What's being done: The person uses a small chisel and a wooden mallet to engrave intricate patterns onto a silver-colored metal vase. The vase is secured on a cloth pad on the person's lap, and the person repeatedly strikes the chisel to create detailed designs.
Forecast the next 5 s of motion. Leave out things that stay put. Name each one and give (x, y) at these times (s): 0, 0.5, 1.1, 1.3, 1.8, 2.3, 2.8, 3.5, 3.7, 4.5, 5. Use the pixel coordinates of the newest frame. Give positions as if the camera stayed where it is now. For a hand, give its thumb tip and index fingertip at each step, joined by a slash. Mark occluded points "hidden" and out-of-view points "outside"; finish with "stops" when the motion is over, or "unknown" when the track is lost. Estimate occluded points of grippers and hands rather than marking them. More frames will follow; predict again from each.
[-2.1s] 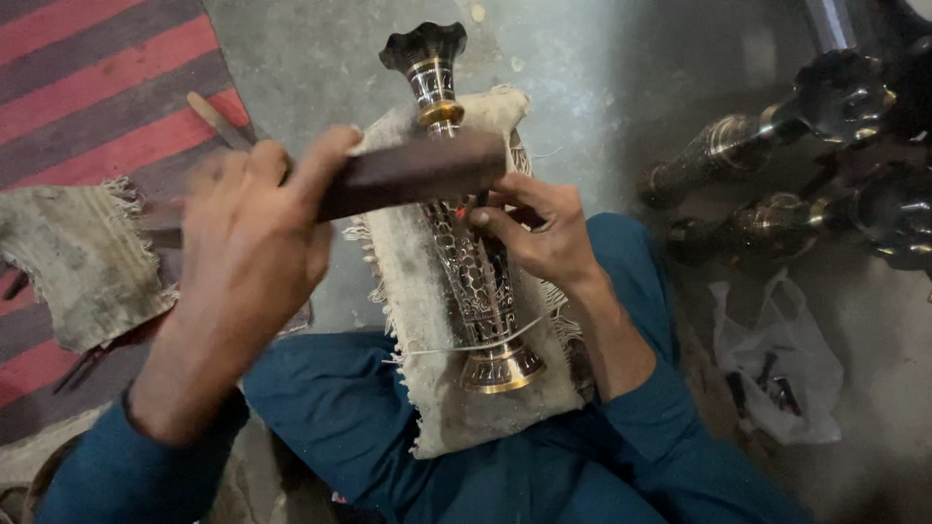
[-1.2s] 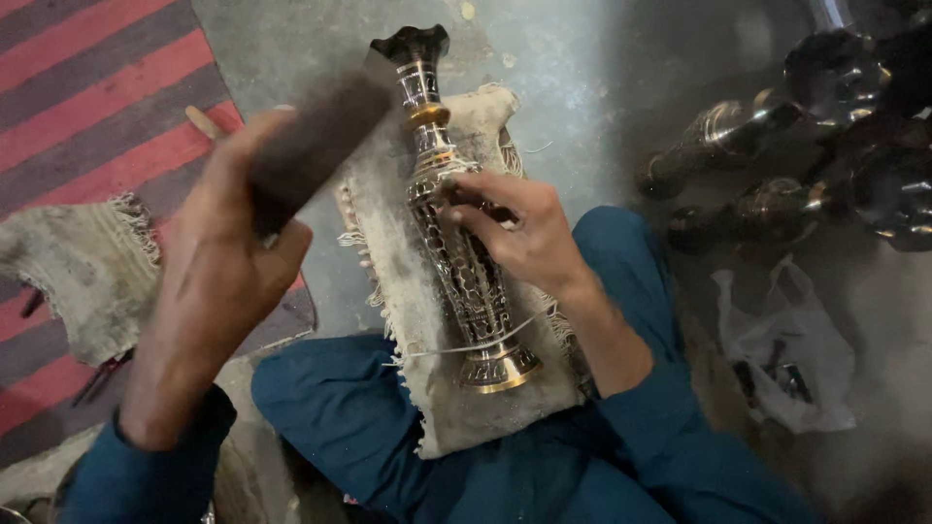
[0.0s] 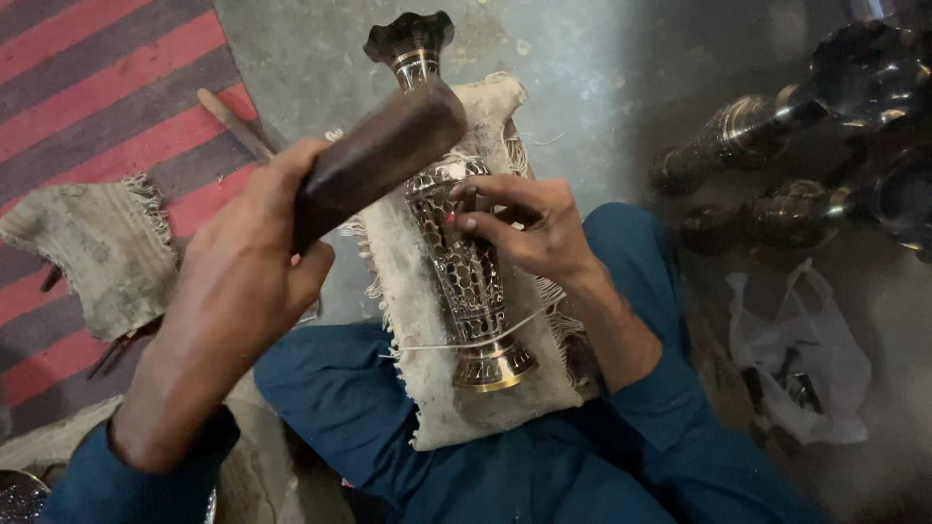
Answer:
dark wooden mallet: (342, 186) (347, 192) (348, 172) (342, 169) (279, 161) (315, 218) (328, 218) (330, 206) (347, 194) (351, 191) (307, 198)
small metal chisel: (463, 205) (463, 209) (461, 207) (461, 205) (443, 200) (492, 176) (481, 215) (473, 221) (473, 221) (472, 222) (469, 228)
left hand: (306, 239)/(330, 162) (322, 226)/(329, 142) (302, 199)/(340, 141) (300, 192)/(335, 123) (306, 223)/(292, 127) (302, 266)/(284, 195) (336, 270)/(310, 215) (310, 235)/(340, 159) (307, 225)/(343, 145) (325, 219)/(346, 135) (305, 213)/(348, 138)
right hand: (468, 220)/(459, 192) (468, 223)/(459, 196) (470, 222)/(457, 198) (468, 220)/(453, 195) (451, 219)/(437, 187) (497, 181)/(485, 159) (486, 226)/(475, 201) (474, 236)/(469, 217) (477, 236)/(472, 211) (481, 234)/(473, 212) (474, 234)/(464, 222)

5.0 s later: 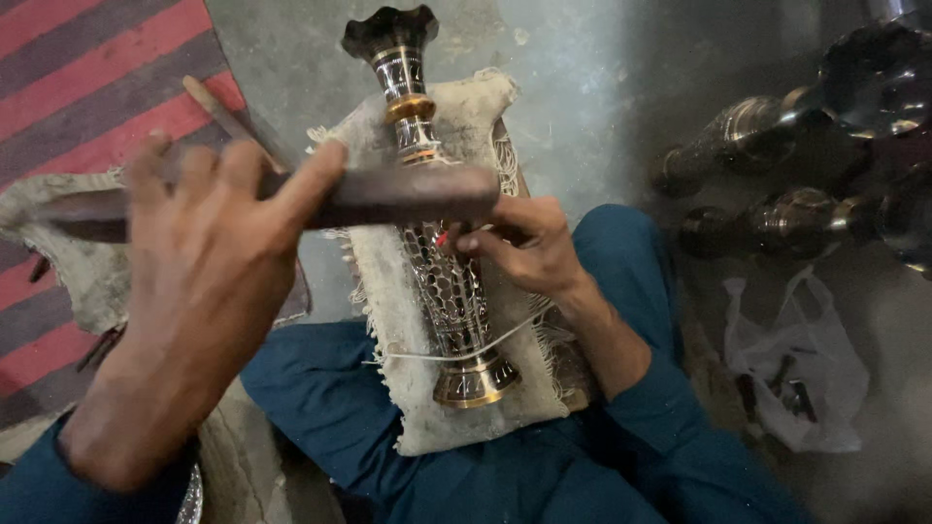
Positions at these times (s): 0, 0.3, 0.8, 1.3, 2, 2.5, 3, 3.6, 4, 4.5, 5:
dark wooden mallet: (284, 202) (324, 169) (330, 160) (294, 210) (330, 304) (336, 239) (366, 216) (366, 206) (366, 205) (267, 205) (350, 197)
small metal chisel: (457, 231) (457, 225) (454, 219) (495, 180) (490, 232) (492, 232) (487, 233) (481, 235) stops
left hand: (283, 217)/(327, 139) (289, 213)/(316, 127) (308, 248)/(298, 120) (258, 249)/(277, 168) (355, 336)/(328, 296) (307, 282)/(313, 197) (301, 207)/(366, 157) (299, 216)/(345, 147) (288, 197)/(356, 148) (288, 189)/(347, 143) (305, 207)/(345, 135)
right hand: (463, 237)/(452, 225) (467, 237)/(454, 215) (462, 233)/(447, 210) (504, 183)/(489, 171) (483, 245)/(486, 218) (483, 243)/(491, 220) (476, 249)/(485, 229) (469, 245)/(480, 223) (470, 241)/(481, 216) stops

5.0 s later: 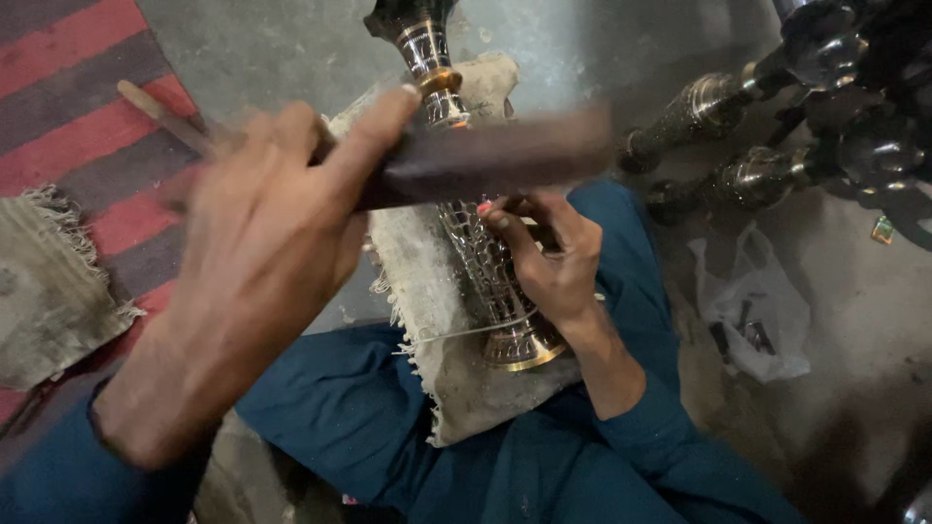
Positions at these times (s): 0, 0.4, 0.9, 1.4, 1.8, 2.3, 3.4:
dark wooden mallet: (400, 167) (343, 188) (377, 225) (372, 216) (332, 233) (375, 199) (375, 198)
small metal chisel: (504, 205) (511, 199) (500, 209) (503, 225) (502, 211) (497, 206) (494, 205)
left hand: (348, 184)/(401, 101) (338, 197)/(378, 131) (373, 271)/(346, 205) (349, 231)/(374, 158) (312, 237)/(345, 176) (346, 257)/(334, 153) (341, 241)/(348, 149)

